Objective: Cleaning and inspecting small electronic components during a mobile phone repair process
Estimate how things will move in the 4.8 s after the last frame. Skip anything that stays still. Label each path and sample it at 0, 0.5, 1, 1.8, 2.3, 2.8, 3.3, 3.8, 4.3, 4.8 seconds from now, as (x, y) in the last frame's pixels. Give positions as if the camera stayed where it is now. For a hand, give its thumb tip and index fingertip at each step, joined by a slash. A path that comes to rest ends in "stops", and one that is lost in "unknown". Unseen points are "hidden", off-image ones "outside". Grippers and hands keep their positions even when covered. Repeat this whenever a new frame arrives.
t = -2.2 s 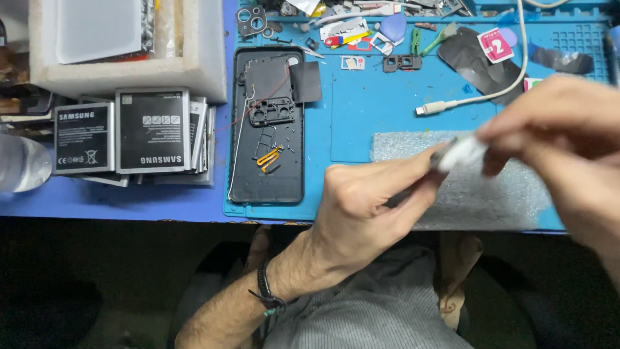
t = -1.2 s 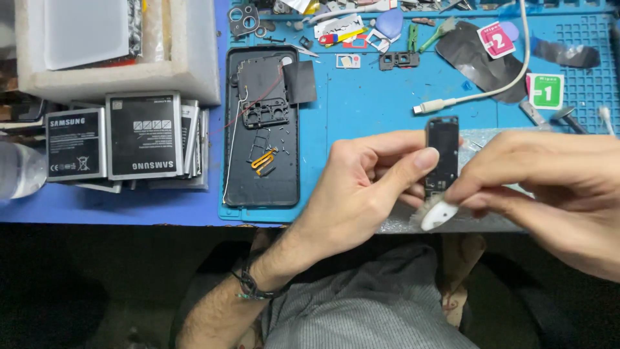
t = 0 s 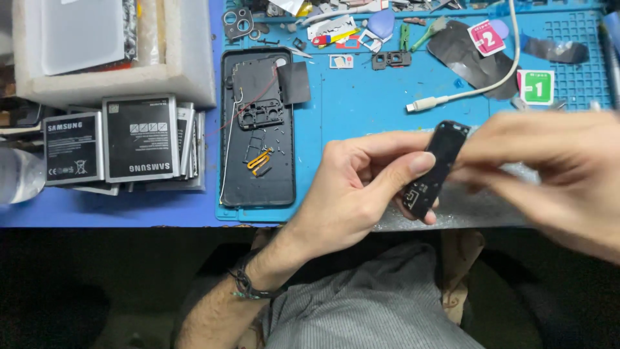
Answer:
black phone speaker module: (435, 170) (427, 158) (419, 159) stops
white cleaning brush: hidden hidden (547, 117) hidden hidden hidden hidden hidden hidden (559, 125)
small cotton wad: hidden (464, 135) (464, 135) outside outside outside outside hidden hidden hidden
clear spray bottle: (17, 175) (17, 175) (17, 175) (17, 175) (17, 175) (0, 191) outside outside (40, 174) (40, 174)
left hand: (428, 157)/(449, 134) (434, 164)/(425, 101) (446, 151)/(443, 115) (354, 250)/(344, 243) outside outside outside outside outside (168, 283)/(160, 262)

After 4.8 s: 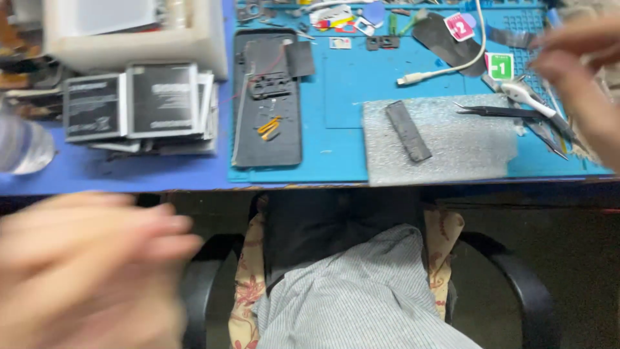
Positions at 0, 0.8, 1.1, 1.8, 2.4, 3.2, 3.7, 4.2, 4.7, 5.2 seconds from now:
black phone speaker module: (408, 131) (408, 131) (408, 131) (414, 145) (409, 138) (408, 142) (409, 150) (409, 147) (405, 142) (403, 143)
black curved tweezers: (502, 111) (473, 141) (468, 137) (521, 122) (508, 123) (462, 154) (495, 178) (500, 142) (447, 141) (444, 143)
small cotton wad: hidden (452, 124) (435, 129) (490, 125) (475, 130) (435, 164) (464, 187) (473, 152) (423, 151) (423, 153)
left hand: (157, 229)/(150, 208) (450, 117)/(445, 103) (442, 114)/(441, 105) (402, 127)/(429, 113) (400, 135)/(395, 103) (420, 163)/(429, 156) (422, 158)/(424, 154) (425, 164)/(427, 155) (404, 161)/(418, 154) (404, 155)/(413, 152)
right hand: (537, 56)/(526, 48) (484, 149)/(480, 123) (479, 151)/(471, 130) (534, 123)/(516, 119) (528, 117)/(507, 119) (515, 169)/(465, 145) (514, 188)/(509, 172) (518, 186)/(501, 146) (499, 155)/(453, 136) (495, 159)/(456, 132)

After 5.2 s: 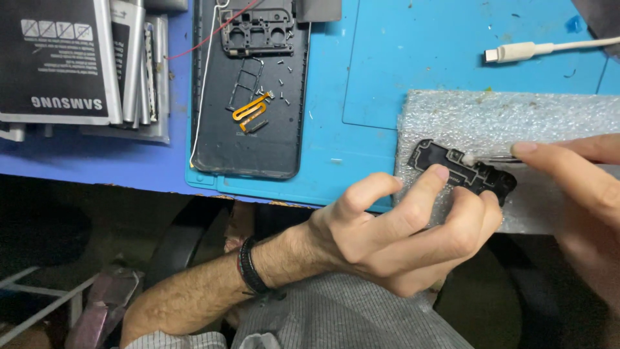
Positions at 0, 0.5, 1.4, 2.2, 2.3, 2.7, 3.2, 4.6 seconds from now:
black curved tweezers: (510, 159) (512, 158) (501, 153) (578, 128) (523, 157) (493, 162) (471, 162) (490, 133)
small cotton wad: (469, 159) (470, 157) (460, 152) (525, 124) (474, 155) (451, 162) (435, 163) (447, 132)
left hand: (475, 218)/(482, 200) (482, 217)/(485, 206) (469, 226)/(480, 208) (478, 224)/(486, 210) (470, 237)/(485, 205) (454, 242)/(489, 204) (461, 240)/(483, 204) (468, 239)/(483, 207)
right hand: (574, 192)/(532, 146) (570, 187)/(528, 149) (560, 190)/(515, 148) (594, 207)/(582, 131) (594, 195)/(548, 146) (555, 184)/(506, 155) (513, 190)/(478, 152) (555, 161)/(501, 126)

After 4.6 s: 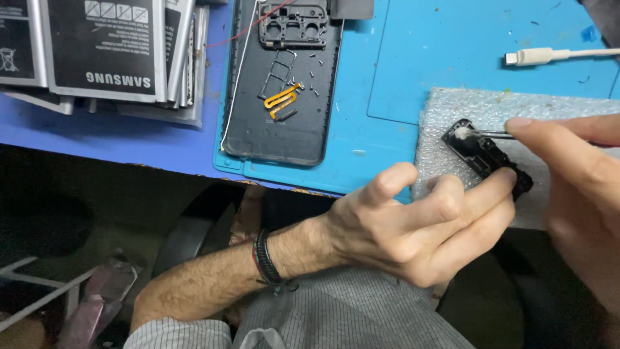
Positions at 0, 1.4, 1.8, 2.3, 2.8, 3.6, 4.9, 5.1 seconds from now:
black phone speaker module: (486, 158) (540, 173) (510, 177) (518, 177) (503, 174) stops
black curved tweezers: (504, 135) (583, 187) (533, 201) (546, 200) (534, 202) (530, 182) (556, 191) (539, 187)
small cotton wad: (462, 133) (550, 180) (515, 196) (523, 193) (513, 193) (511, 169) (534, 178) (519, 176)
left hand: (488, 223)/(499, 198) (523, 230)/(482, 206) (525, 195)/(534, 167) (560, 184)/(520, 163) (533, 186)/(512, 163) (521, 184)/(501, 163) (527, 186)/(500, 166) (524, 187)/(505, 164)
right hand: (564, 162)/(515, 127) outside/(610, 188) (593, 236)/(548, 189) (591, 240)/(570, 193) (592, 240)/(549, 198) (580, 230)/(544, 186) (619, 245)/(586, 189) (597, 245)/(566, 186)

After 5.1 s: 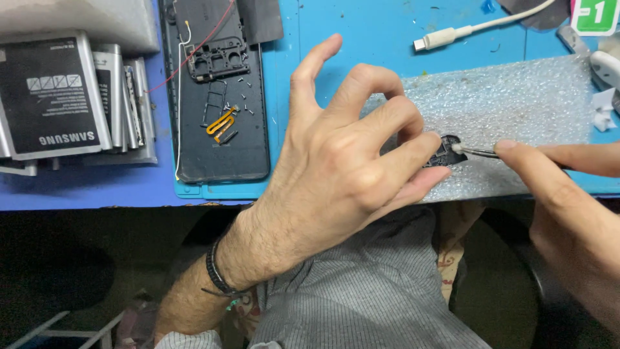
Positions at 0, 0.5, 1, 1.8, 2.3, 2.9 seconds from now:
black curved tweezers: (492, 154) (495, 154) (496, 155) (613, 101) outside (439, 28)
small cotton wad: (457, 148) (459, 152) (460, 155) (572, 99) (412, 2) (339, 50)
left hand: (451, 159)/(423, 141) (449, 159)/(418, 144) (449, 160)/(417, 148) (446, 162)/(441, 130) (438, 171)/(414, 139) (416, 156)/(400, 152)
right hand: (558, 200)/(509, 149) (559, 179)/(508, 148) (538, 169)/(510, 146) outside outside (480, 131)/(465, 97)

